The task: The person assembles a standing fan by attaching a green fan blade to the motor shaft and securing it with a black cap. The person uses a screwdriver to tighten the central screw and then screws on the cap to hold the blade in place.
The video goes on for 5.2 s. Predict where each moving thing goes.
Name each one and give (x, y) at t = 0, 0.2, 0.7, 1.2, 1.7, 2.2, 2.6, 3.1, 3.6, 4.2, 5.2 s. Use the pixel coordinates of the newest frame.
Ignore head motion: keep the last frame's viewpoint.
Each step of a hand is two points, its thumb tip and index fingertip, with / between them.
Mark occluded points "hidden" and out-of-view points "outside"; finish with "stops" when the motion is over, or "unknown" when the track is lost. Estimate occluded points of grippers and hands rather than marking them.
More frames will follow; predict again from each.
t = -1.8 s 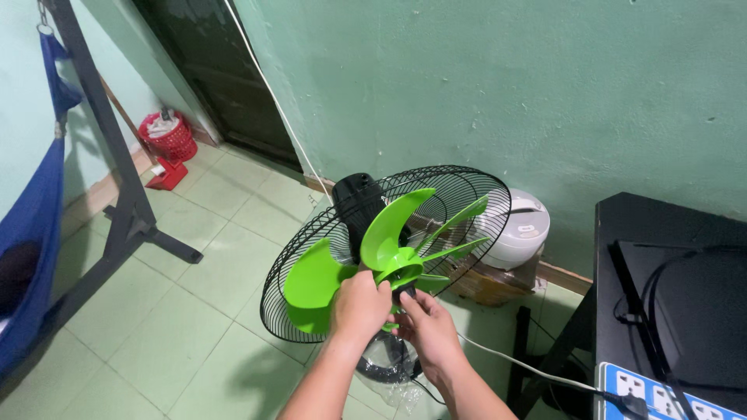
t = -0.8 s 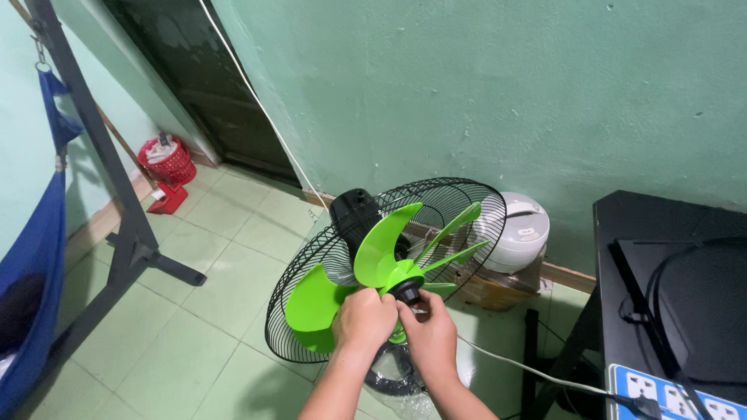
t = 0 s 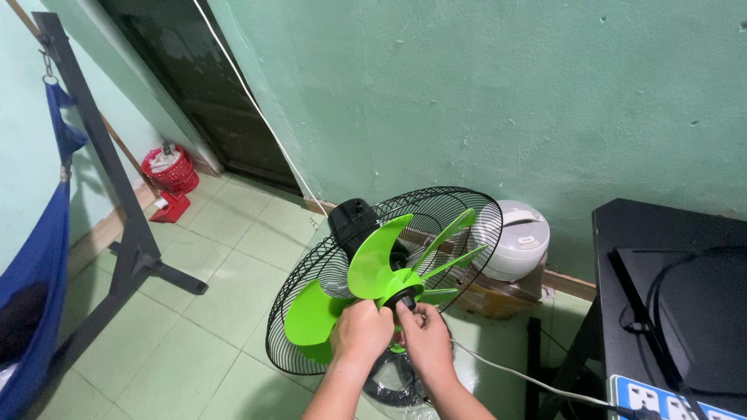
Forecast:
right hand: (401, 304)/(402, 310) (410, 298)/(397, 318) (401, 307)/(399, 323) (390, 310)/(406, 316) (391, 306)/(407, 318) (398, 303)/(401, 316) (395, 301)/(403, 313) (404, 299)/(392, 322) (407, 301)/(394, 330) (399, 303)/(394, 324) (397, 304)/(392, 324)

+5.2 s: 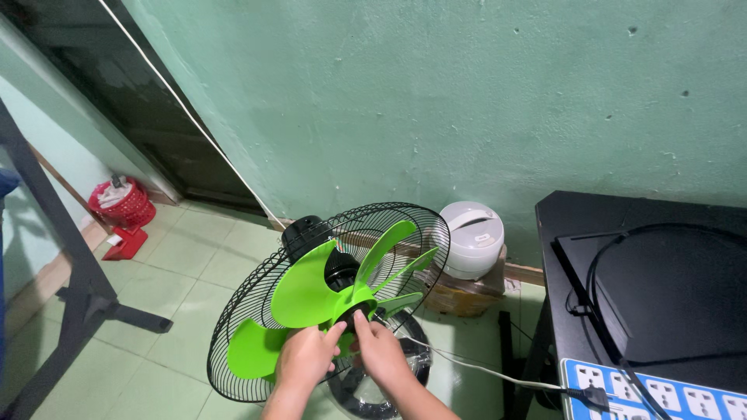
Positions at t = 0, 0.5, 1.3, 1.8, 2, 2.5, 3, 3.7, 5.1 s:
left hand: (344, 327)/(331, 336) (342, 331)/(329, 339) (340, 332)/(334, 363) (338, 335)/(333, 364) (338, 335)/(332, 364) (339, 334)/(332, 365) (338, 334)/(333, 363) stops
right hand: (356, 316)/(354, 337) (362, 316)/(357, 343) (353, 322)/(358, 334) (351, 322)/(357, 346) (351, 323)/(362, 338) (355, 321)/(359, 352) (350, 323)/(356, 336) (353, 319)/(366, 319) (358, 315)/(360, 336)

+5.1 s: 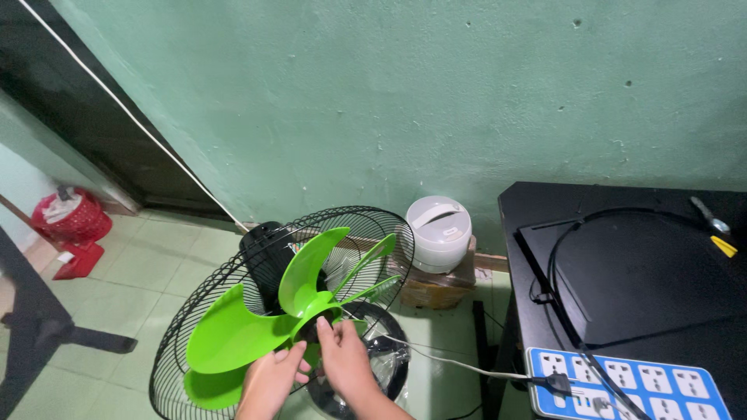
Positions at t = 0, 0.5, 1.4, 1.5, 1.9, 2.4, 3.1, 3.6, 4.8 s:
right hand: (321, 321)/(325, 341) (309, 337)/(322, 341) (313, 332)/(329, 336) (317, 328)/(326, 346) (313, 332)/(330, 326) (310, 335)/(325, 330) (311, 329)/(327, 322) (312, 331)/(328, 324) (321, 319)/(327, 330)

